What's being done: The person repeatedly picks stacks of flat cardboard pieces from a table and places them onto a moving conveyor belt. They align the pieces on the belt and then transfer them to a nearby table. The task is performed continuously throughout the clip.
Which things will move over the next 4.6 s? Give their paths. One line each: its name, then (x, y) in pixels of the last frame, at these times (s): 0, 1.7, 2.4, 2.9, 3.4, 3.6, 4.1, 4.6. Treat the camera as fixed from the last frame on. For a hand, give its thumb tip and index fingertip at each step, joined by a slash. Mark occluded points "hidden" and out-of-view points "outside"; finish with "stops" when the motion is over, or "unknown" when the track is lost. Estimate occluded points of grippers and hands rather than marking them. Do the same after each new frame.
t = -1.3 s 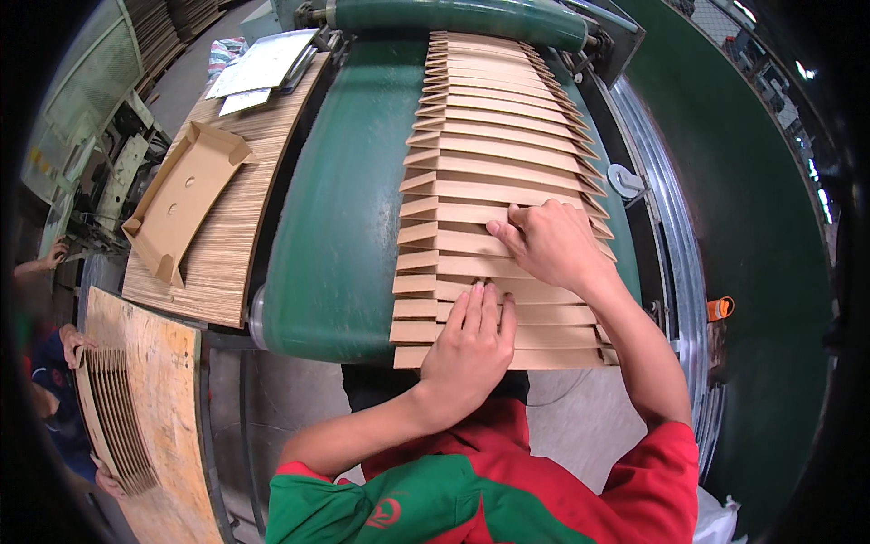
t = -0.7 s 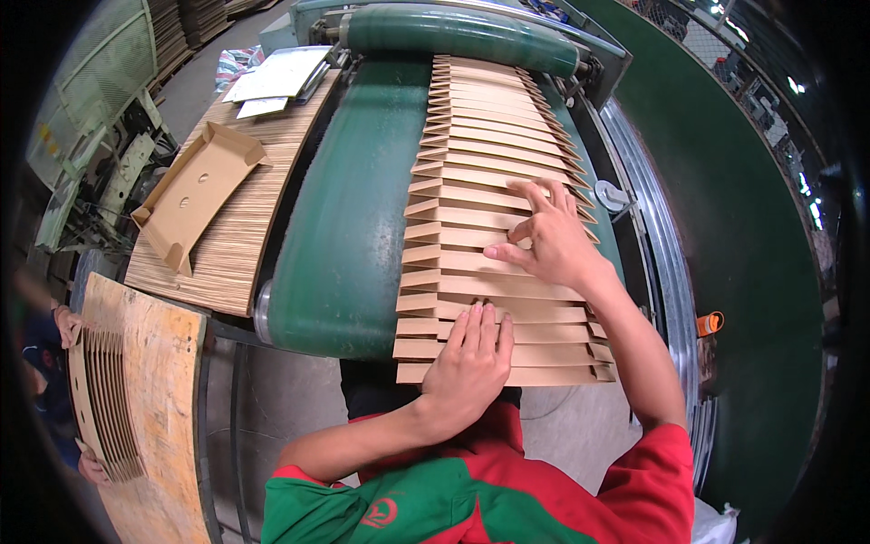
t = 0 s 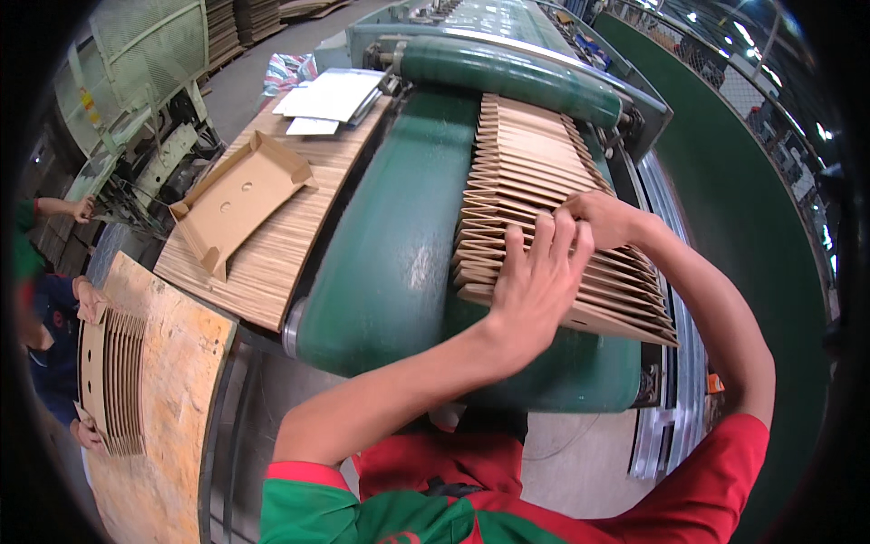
stack of folded brown cardboard trays: (564, 272) hidden (59, 387) (57, 365) (66, 376) (62, 373) (108, 382) (108, 382)
stack of folded brown cardboard trays: hidden (281, 538) (425, 338) (493, 271) (520, 260) (526, 275) (528, 292) (532, 304)
left hand: (549, 289)/(569, 226) (71, 289)/(70, 279) (65, 342)/(94, 354) (64, 328)/(94, 348) (69, 349)/(103, 365) (88, 344)/(82, 346) (482, 394)/(512, 357) (511, 390)/(522, 347)

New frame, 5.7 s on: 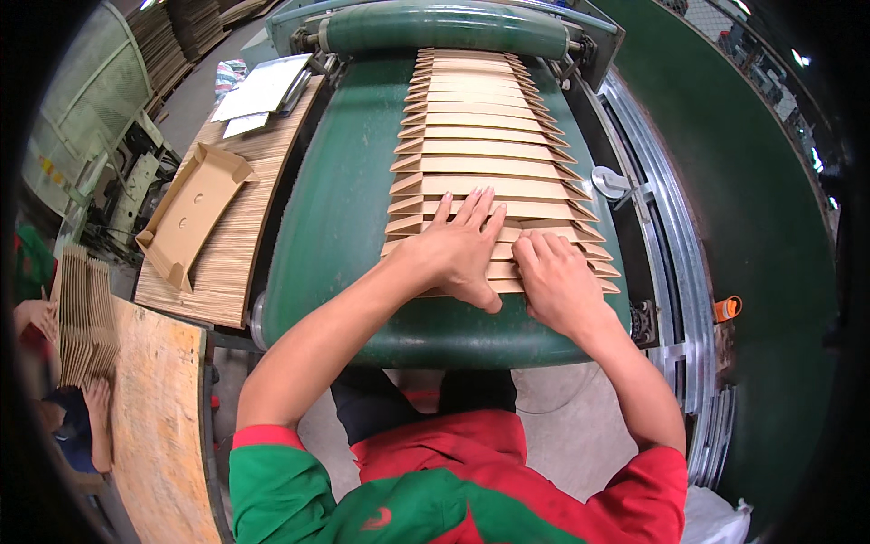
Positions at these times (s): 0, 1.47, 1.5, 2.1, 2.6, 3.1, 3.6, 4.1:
stack of folded brown cardboard trays: (496, 224) (508, 191) (507, 187) (493, 171) (500, 190) (487, 225) (159, 353) (127, 407)
left hand: (486, 302)/(495, 204) (495, 254)/(491, 193) (492, 239)/(486, 188) (491, 179)/(482, 104) (505, 215)/(483, 150) (517, 198)/(513, 159) (211, 314)/(193, 300) (159, 432)/(137, 427)
right hand: (528, 285)/(525, 257) (473, 139)/(503, 135) (474, 136)/(503, 133) (489, 106)/(493, 109) (511, 136)/(513, 141) (533, 195)/(501, 120) (269, 316)/(180, 249) (180, 434)/(154, 433)

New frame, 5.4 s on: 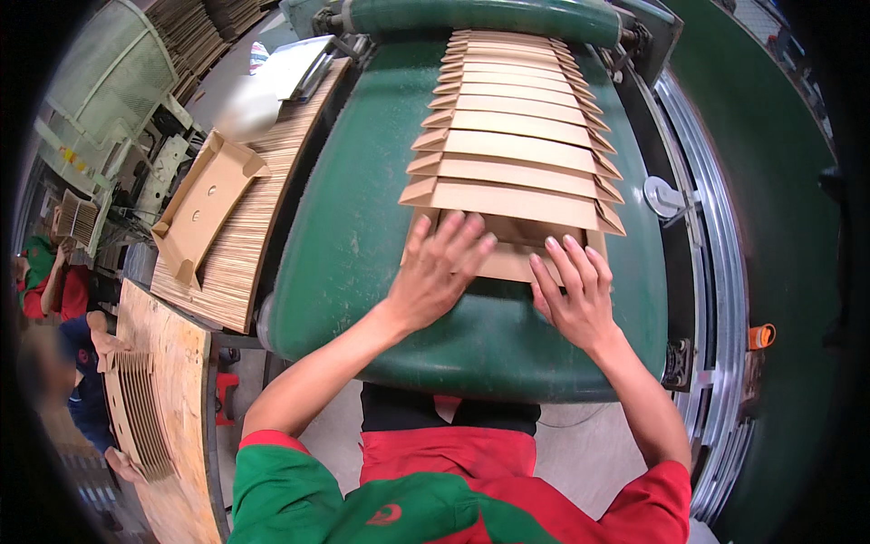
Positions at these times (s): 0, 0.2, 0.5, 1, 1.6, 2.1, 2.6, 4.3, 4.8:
stack of folded brown cardboard trays: (511, 184) (510, 167) (504, 144) (489, 166) (496, 177) (480, 217) (492, 197) (424, 230) (428, 223)
left hand: (458, 269)/(493, 238) (442, 221)/(460, 170) (441, 202)/(433, 155) (468, 244)/(447, 195) (472, 254)/(449, 206) (448, 283)/(419, 238) (468, 278)/(440, 226) (446, 313)/(426, 262) (461, 341)/(447, 280)
right hand: (537, 282)/(531, 253) (573, 239)/(572, 194) (589, 223)/(609, 175) (575, 236)/(594, 218) (577, 256)/(597, 234) (527, 341)/(561, 239) (589, 293)/(623, 236) unknown

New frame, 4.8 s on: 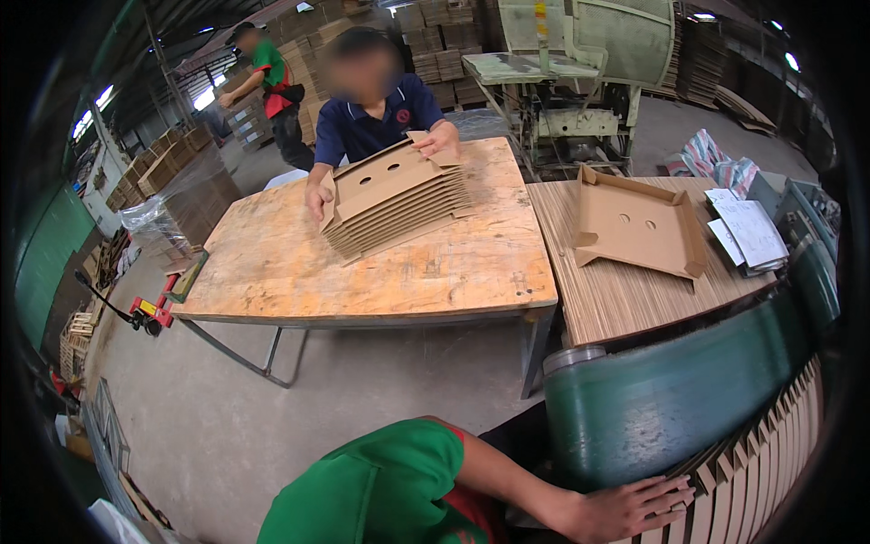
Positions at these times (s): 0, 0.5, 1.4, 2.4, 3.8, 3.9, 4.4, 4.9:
stack of folded brown cardboard trays: (727, 490) (694, 527) (711, 522) (690, 527) (744, 517) (748, 514) (743, 520) (454, 175)
left hand: (621, 536)/(679, 512) (601, 541)/(665, 521) (672, 495)/(735, 476) outside/(689, 535) unknown

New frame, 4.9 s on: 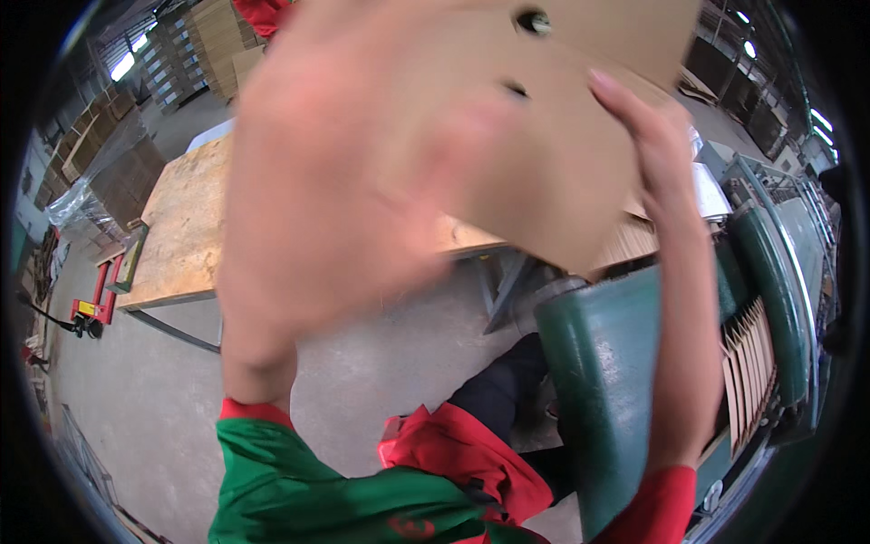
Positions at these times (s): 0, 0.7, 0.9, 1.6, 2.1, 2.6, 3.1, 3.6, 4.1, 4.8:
stack of folded brown cardboard trays: (530, 116) (361, 100) (332, 88) (381, 90) stops
stack of folded brown cardboard trays: (745, 374) (745, 374) (745, 374) (762, 412) (757, 394) (754, 393) (728, 348) (727, 347) (720, 375) (754, 408)
left hand: (474, 101)/(466, 18) (339, 68)/(333, 64) (321, 63)/(318, 66) (655, 411)/(709, 386) (677, 372)/(707, 359) (686, 377)/(696, 351) (690, 377)/(694, 352) (676, 387)/(683, 360) stops
right hand: (555, 119)/(566, 93) (366, 145)/(376, 165) (530, 269)/(532, 258) (683, 436)/(714, 427) (704, 456)/(719, 457) (690, 476)/(706, 475) (703, 430)/(710, 425) (695, 442)/(700, 438) (694, 491)/(696, 489) (680, 514)/(694, 515)

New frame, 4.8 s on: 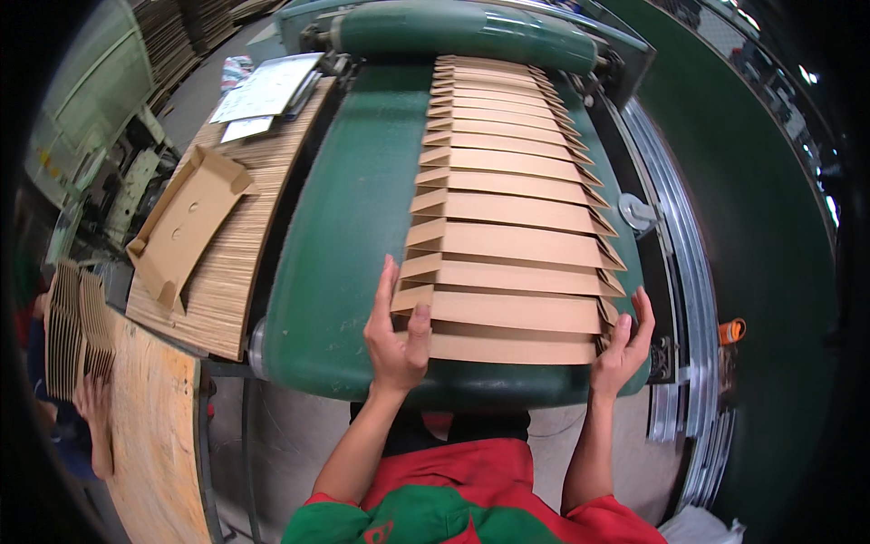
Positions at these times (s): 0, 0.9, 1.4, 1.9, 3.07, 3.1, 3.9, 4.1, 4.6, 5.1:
stack of folded brown cardboard trays: (510, 258) (540, 262) (549, 259) (524, 208) (509, 199) (505, 201) (499, 209) (498, 209) (499, 218) (522, 134)
left hand: (423, 302)/(392, 261) (424, 304)/(397, 262) (420, 301)/(400, 259) (426, 216)/(410, 188) (482, 248)/(493, 224) (484, 249)/(493, 230) (487, 270)/(497, 250) (488, 277)/(497, 261) (494, 286)/(518, 230) (511, 150)/(500, 108)
right hand: (626, 315)/(642, 289) (622, 307)/(632, 281) (619, 302)/(631, 275) (597, 218)/(609, 202) (528, 257)/(527, 237) (525, 256)/(523, 234) (489, 179)/(529, 138) (481, 182)/(517, 180) (489, 187)/(523, 165) (522, 95)/(512, 109)

